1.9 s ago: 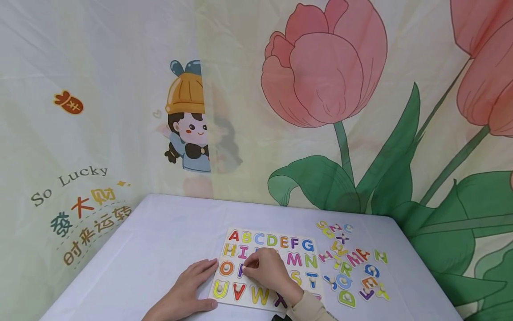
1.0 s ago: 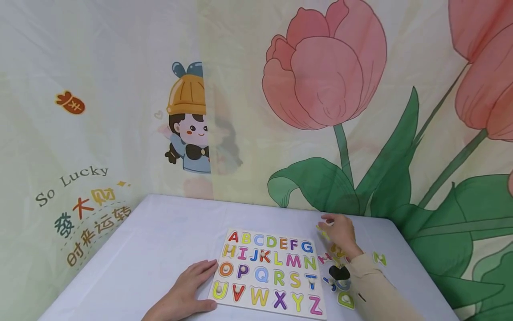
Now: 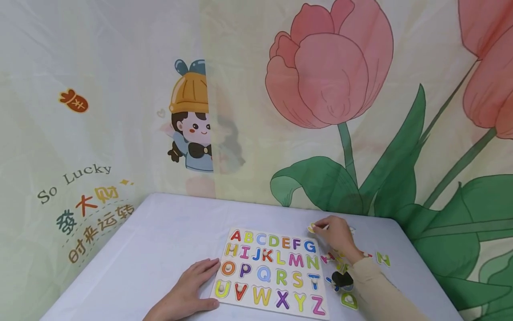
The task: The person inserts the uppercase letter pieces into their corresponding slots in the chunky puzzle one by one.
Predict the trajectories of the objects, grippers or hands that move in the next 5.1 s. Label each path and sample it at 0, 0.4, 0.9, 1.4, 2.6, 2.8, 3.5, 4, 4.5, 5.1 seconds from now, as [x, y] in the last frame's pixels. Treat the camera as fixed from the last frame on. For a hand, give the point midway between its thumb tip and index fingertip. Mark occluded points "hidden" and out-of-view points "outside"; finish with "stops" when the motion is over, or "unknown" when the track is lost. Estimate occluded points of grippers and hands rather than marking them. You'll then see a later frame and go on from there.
yellow letter S piece: [313, 229] [302, 263] [297, 278] stops
yellow letter B piece: [331, 234] [331, 234] [331, 234] [331, 234] [329, 234] [330, 234] [298, 232] [262, 236] [248, 237] [247, 238]
right hand: [314, 229] [301, 264] [294, 280] [294, 280] [330, 237] [331, 237] [298, 231] [262, 235] [246, 235] [245, 238]

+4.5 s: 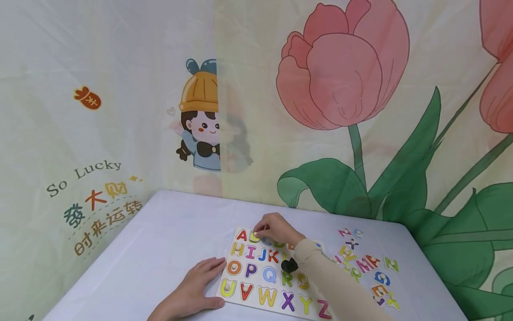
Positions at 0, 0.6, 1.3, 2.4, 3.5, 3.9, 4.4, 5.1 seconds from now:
pink letter Z piece: [345, 233] [345, 233] hidden [344, 231] [324, 259] [323, 293] [324, 309] [324, 311]
right hand: [252, 236] [251, 238] [323, 230] [344, 234] [322, 266] [321, 300] [321, 313] [320, 314]

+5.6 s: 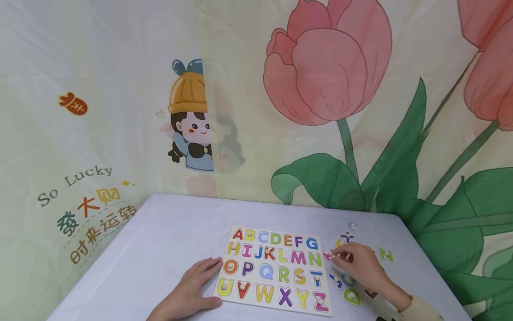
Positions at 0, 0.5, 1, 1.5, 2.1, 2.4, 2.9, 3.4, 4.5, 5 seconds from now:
pink letter I piece: [329, 255] [329, 256] [309, 256] [295, 243] [263, 248] [248, 248] stops
yellow letter W piece: [340, 243] [340, 243] [340, 243] [340, 243] [340, 243] [340, 243] [340, 243] [340, 243] [341, 245] [299, 257]
right hand: [329, 261] [328, 257] [307, 256] [291, 244] [260, 248] [246, 249] [242, 251] [269, 240] [341, 248] [299, 261]

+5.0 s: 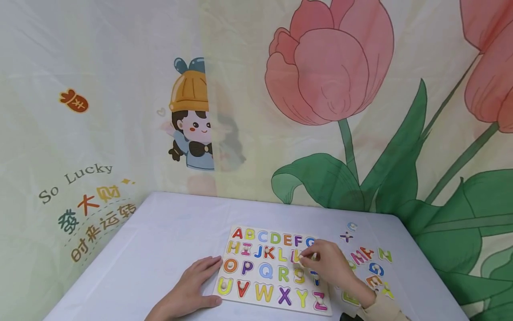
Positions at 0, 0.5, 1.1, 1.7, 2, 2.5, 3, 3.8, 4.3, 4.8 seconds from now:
yellow letter W piece: [299, 257] [264, 283] [261, 290] stops
yellow-green letter L piece: [341, 262] [341, 262] [341, 262] [341, 262] [341, 262] [341, 261] [305, 253] [282, 253] stops
right hand: [299, 261] [262, 286] [258, 296] [315, 264] [339, 261] [338, 261] [303, 256] [277, 256] [276, 256] [301, 242]

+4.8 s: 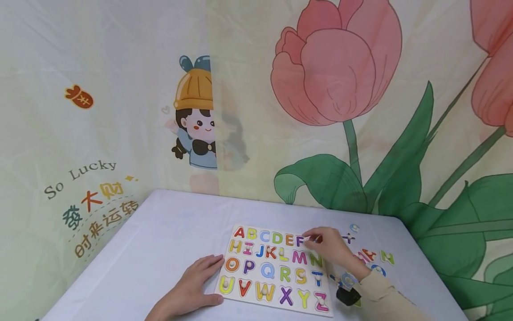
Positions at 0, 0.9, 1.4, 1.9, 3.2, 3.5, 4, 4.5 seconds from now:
purple letter X piece: [349, 237] [349, 237] [316, 249] [287, 292] stops
blue letter J piece: [335, 279] [335, 279] [335, 279] [335, 279] [335, 279] [337, 281] [330, 272] [277, 255]
right hand: [303, 242] [348, 239] [313, 251] [283, 292] [328, 280] [336, 284] [326, 275] [276, 255]

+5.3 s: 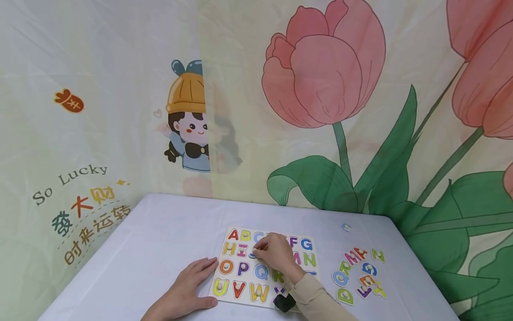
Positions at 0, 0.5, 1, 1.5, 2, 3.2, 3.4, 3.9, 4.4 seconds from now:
light blue letter Q piece: [341, 278] [341, 278] [341, 278] [340, 278] [314, 266] [261, 271] stops
right hand: [251, 251] [255, 252] [318, 267] [337, 280] [310, 268] [257, 273] [269, 266] [341, 262] [343, 266]

